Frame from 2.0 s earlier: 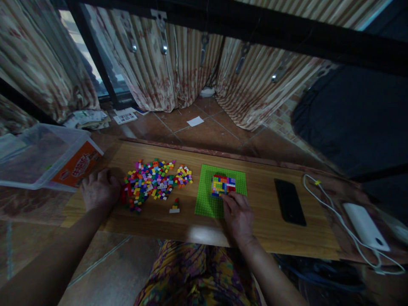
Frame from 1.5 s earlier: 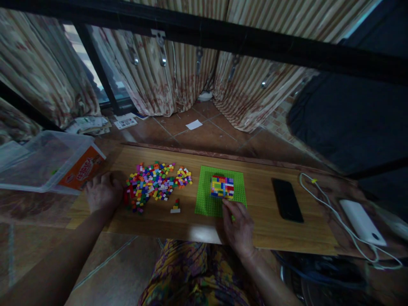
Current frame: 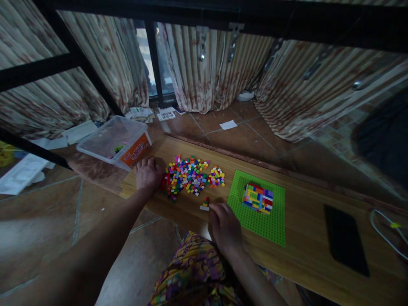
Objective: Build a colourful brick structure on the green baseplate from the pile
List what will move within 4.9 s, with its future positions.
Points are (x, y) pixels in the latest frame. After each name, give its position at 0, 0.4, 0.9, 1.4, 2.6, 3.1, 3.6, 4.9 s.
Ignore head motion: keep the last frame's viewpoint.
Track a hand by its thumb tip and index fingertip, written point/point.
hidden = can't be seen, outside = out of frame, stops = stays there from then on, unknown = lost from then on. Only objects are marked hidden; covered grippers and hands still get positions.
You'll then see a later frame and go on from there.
small purple brick: hidden hidden (200, 181) (204, 186) (274, 214) (269, 207) (267, 206) (240, 223)
right hand: (214, 210)/(207, 207) (211, 194)/(203, 189) (198, 183)/(197, 181) (205, 189)/(202, 187) (278, 218)/(275, 213) (275, 213)/(270, 206) (272, 212)/(269, 204) (243, 228)/(240, 221)

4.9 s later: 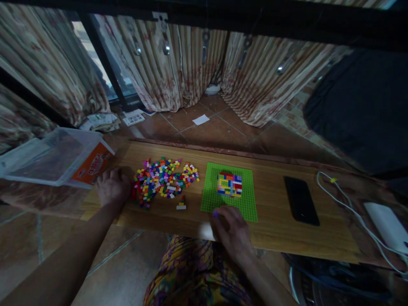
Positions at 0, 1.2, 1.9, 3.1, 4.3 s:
small purple brick: (215, 214) (190, 213) stops
small green brick: hidden hidden (219, 209) (245, 224) (234, 195)
small green brick: hidden hidden (214, 210) (234, 240) hidden
left hand: (124, 175)/(119, 170) (123, 177)/(120, 170) (166, 206)/(161, 187) (236, 244)/(234, 246) (225, 261)/(226, 263)
right hand: (217, 218)/(214, 212) (185, 192)/(184, 193) (221, 215)/(221, 211) (247, 227)/(242, 224) (238, 197)/(233, 196)

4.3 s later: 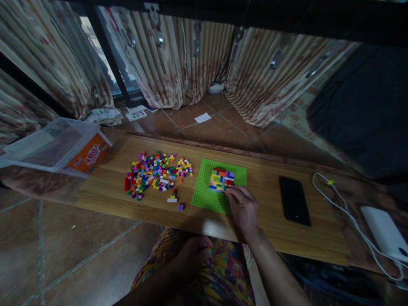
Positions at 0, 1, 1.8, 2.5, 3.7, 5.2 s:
small green brick: hidden hidden (220, 231) (235, 191) (227, 187) hidden
left hand: (211, 254)/(212, 257) (214, 254)/(215, 254) (221, 238)/(219, 238) (219, 255)/(216, 254) (211, 258)/(213, 255) (170, 210)/(174, 207)
right hand: (228, 192)/(224, 192) (234, 201)/(229, 196) (223, 238)/(220, 239) (238, 194)/(233, 191) (231, 191)/(227, 187) (188, 228)/(180, 228)

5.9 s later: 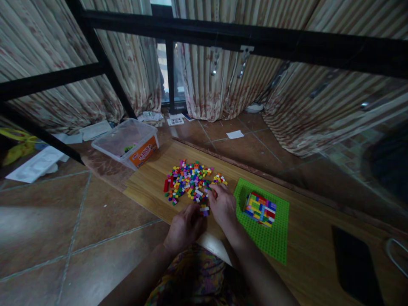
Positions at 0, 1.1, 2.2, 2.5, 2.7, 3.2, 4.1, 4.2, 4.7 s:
small dark brick: (209, 189) (274, 229) (268, 219) (268, 220) (267, 219) hidden hidden hidden hidden
right hand: (209, 190)/(208, 188) (276, 235)/(274, 232) (271, 221)/(267, 220) (271, 224)/(266, 219) (270, 227)/(266, 219) (271, 228)/(266, 218) (220, 232)/(212, 227) (216, 228)/(210, 222) (208, 216)/(206, 213)

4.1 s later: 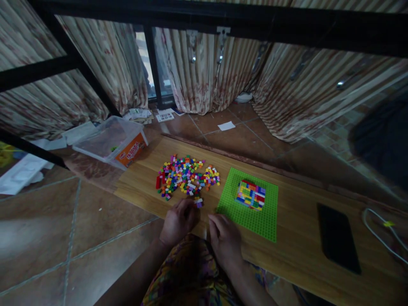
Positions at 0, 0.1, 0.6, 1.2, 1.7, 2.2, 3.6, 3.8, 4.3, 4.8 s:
small purple brick: (199, 205) (199, 205) (201, 203) (262, 217) (264, 208) (261, 204) hidden hidden hidden hidden
right hand: (213, 221)/(206, 218) (210, 218)/(204, 214) (202, 207)/(199, 205) (263, 220)/(263, 217) (264, 211)/(264, 209) (259, 206)/(262, 203) (273, 204)/(271, 201) (258, 215)/(255, 210) (217, 228)/(211, 226) (209, 213)/(208, 208)

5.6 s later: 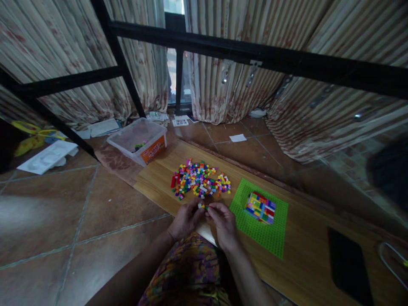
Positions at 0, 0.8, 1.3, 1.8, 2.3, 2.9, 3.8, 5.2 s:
left hand: (205, 210)/(205, 209) (207, 214)/(206, 211) (207, 212)/(205, 210) (206, 209)/(206, 208) (207, 207)/(207, 206) (204, 210)/(206, 203) (202, 207)/(204, 198) (202, 208)/(202, 202)
right hand: (209, 208)/(210, 207) (208, 209)/(208, 207) (208, 209)/(207, 208) (211, 207)/(211, 206) (210, 207)/(209, 204) (223, 193)/(223, 186) (221, 207)/(214, 201) (223, 197)/(219, 196)

